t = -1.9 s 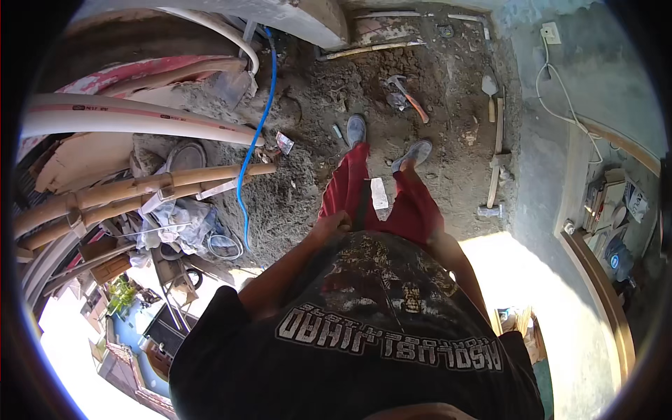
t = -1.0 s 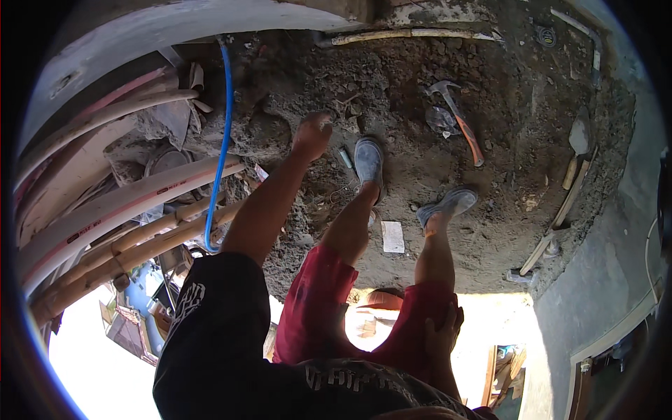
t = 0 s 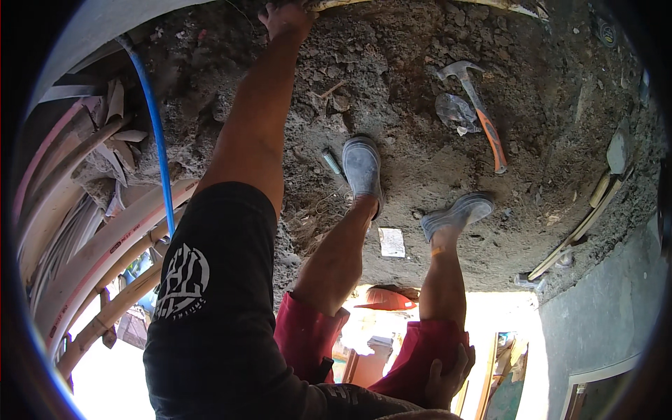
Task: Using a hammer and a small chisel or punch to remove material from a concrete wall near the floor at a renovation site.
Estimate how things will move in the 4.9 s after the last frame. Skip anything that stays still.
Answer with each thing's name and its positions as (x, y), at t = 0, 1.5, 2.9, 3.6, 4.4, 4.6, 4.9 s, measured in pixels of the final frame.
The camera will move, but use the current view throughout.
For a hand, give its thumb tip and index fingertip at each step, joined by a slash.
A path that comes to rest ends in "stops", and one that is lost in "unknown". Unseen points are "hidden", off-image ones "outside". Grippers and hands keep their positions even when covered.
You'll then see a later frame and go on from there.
claw hammer with orange handle: (481, 112) (481, 112) (487, 133) (539, 134) (476, 110) (439, 89) (443, 85)
left hand: (321, 10)/(303, 1) (308, 8)/outside (445, 303)/(447, 293) (445, 300)/(448, 291) (452, 308)/(456, 294) (458, 304)/(462, 289) (451, 307)/(454, 298)
right hand: (437, 363)/(462, 347) (446, 366)/(469, 349) (470, 167)/(474, 162) (507, 160)/(517, 162) (450, 148)/(457, 153) (432, 124)/(449, 126) (432, 128)/(448, 131)

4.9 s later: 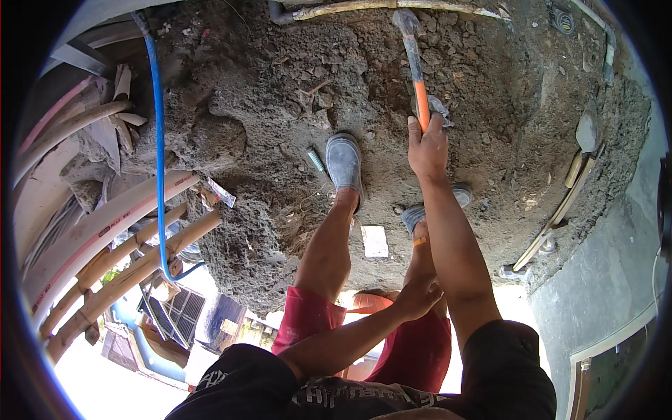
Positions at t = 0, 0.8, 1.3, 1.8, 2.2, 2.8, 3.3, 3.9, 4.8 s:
claw hammer with orange handle: (418, 79) (546, 175) (546, 179) (549, 180) (534, 202) (476, 237) (475, 234) (459, 269) (466, 261)
small chisel with green grip: (316, 160) (316, 160) (316, 160) (316, 160) (316, 160) (299, 151) (296, 146) (470, 288) (544, 174)
left hand: (441, 289)/(443, 281) (438, 285)/(440, 278) (437, 282)/(438, 276) (432, 279)/(432, 273) (420, 274)/(420, 268) (303, 156)/(300, 158) (306, 150)/(296, 146) (459, 280)/(455, 274) (535, 172)/(542, 160)
right hand: (409, 118)/(424, 122) (522, 191)/(530, 194) (531, 199)/(543, 203) (526, 199)/(536, 201) (506, 217)/(510, 220) (458, 261)/(466, 261) (458, 261)/(467, 259) (434, 287)/(439, 286) (565, 190)/(573, 191)

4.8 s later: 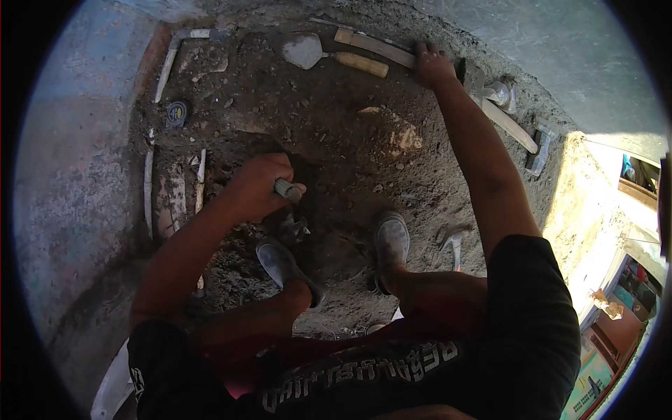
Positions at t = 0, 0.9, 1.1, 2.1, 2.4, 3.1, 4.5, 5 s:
claw hammer with orange handle: (457, 254) (457, 254) (457, 254) (457, 254) (457, 254) (468, 277) (552, 174) (506, 114)
small chisel with green grip: (287, 190) (292, 177) (287, 165) (231, 107) (276, 63) hidden (474, 116) (425, 62)
sledgehammer with long wooden handle: (462, 86) (442, 155) (428, 159) stops
trowel with wooden handle: (323, 56) (323, 56) (323, 56) (504, 171) (498, 223) (494, 236) stops
left hand: (300, 190)/(278, 187) (312, 186)/(287, 184) (309, 176)/(283, 177) (246, 68)/(242, 92) (296, 40)/(301, 61) (297, 54)/(291, 75) (467, 131)/(460, 114) (446, 88)/(438, 74)
right hand: (418, 67)/(421, 51) (386, 140)/(391, 110) (365, 96)/(377, 66) (505, 206)/(518, 194) (498, 256)/(510, 250) (447, 255)/(456, 254) (512, 192)/(514, 176) (508, 166)/(507, 146)

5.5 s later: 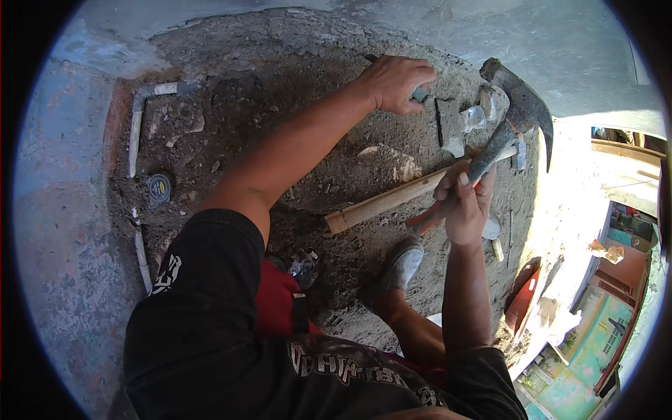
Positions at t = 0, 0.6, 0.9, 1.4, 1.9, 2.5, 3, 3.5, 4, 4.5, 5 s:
claw hammer with orange handle: (483, 163) (430, 178) (409, 187) (337, 202) (435, 140) (469, 142) (438, 127) (512, 195) (414, 127) (500, 137) (444, 135)
small chisel with green grip: (405, 84) (382, 70) (389, 67) (390, 64) (393, 46) (361, 38) (354, 41) (410, 78) (402, 59) (403, 55) (395, 55)
left hand: (417, 102)/(418, 84) (390, 91)/(402, 78) (394, 93)/(402, 77) (394, 76)/(398, 64) (397, 56)/(394, 40) (375, 54)/(367, 43) (374, 57)/(365, 36) (411, 88)/(423, 77) (404, 65)/(415, 52) (398, 59)/(401, 44) (391, 60)/(401, 47)
right hand: (459, 174)/(462, 152) (432, 184)/(432, 161) (426, 190)/(433, 164) (441, 196)/(446, 179) (403, 148)/(418, 144) (403, 146)/(416, 147) (394, 129)/(407, 130) (455, 172)/(450, 171) (433, 135)/(430, 142) (461, 129)/(455, 136) (424, 124)/(425, 137)

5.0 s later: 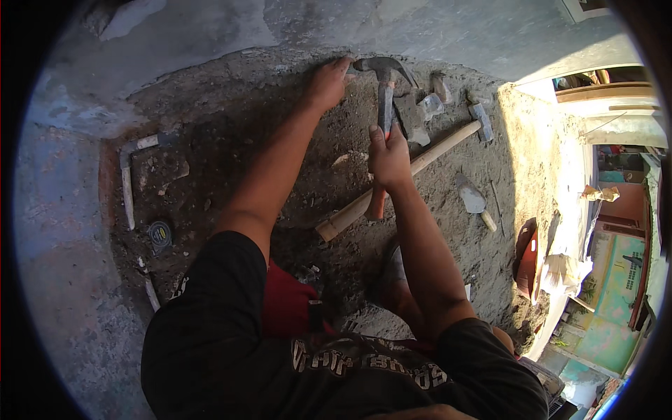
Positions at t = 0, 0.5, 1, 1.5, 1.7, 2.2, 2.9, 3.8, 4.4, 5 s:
claw hammer with orange handle: (383, 128) (455, 141) (426, 129) (411, 127) (434, 123) (454, 144) (410, 125) (485, 115) (501, 130) (405, 122)
small chisel with green grip: (342, 69) (360, 77) (371, 71) (363, 70) (361, 63) (383, 98) (373, 71) (373, 60) (369, 59) (351, 66)
left hand: (339, 75)/(346, 60) (368, 84)/(375, 71) (370, 76)/(376, 63) (363, 77)/(365, 62) (362, 71)/(361, 55) (391, 105)/(398, 94) (367, 75)/(381, 61) (376, 68)/(376, 52) (370, 67)/(369, 50) (358, 70)/(356, 55)
right hand: (379, 124)/(383, 135) (442, 143)/(433, 149) (412, 131)/(409, 139) (397, 130)/(398, 134) (410, 127)/(409, 137) (443, 146)/(435, 150) (404, 122)/(404, 133) (476, 108)/(461, 121) (427, 119)/(426, 129) (398, 125)/(407, 126)

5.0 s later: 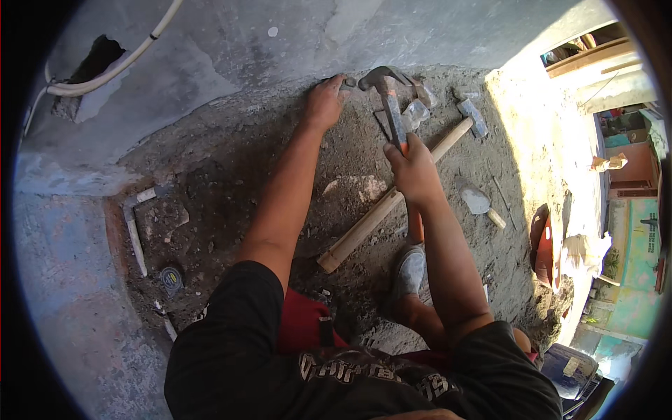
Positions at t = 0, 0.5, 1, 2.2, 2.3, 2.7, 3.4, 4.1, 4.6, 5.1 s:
claw hammer with orange handle: (400, 139) (456, 132) (448, 145) (463, 129) (400, 135) (421, 129) (460, 152) (456, 120) (531, 125) (401, 131)
small chisel with green grip: (340, 83) (354, 77) (374, 107) (366, 75) (351, 82) (355, 83) (377, 103) (365, 77) (365, 73) (353, 83)
left hand: (348, 87)/(344, 71) (356, 82)/(356, 65) (380, 118)/(391, 109) (372, 82)/(364, 66) (363, 89)/(356, 74) (363, 85)/(361, 67) (374, 105)/(387, 92) (367, 82)/(364, 65) (368, 81)/(364, 63) (364, 94)/(361, 74)
right hand: (392, 143)/(403, 142) (416, 125)/(422, 130) (432, 148)/(433, 142) (441, 125)/(444, 131) (394, 143)/(406, 143) (412, 130)/(420, 136) (450, 156)/(447, 152) (439, 123)/(448, 122) (509, 102)/(509, 99) (396, 147)/(410, 132)

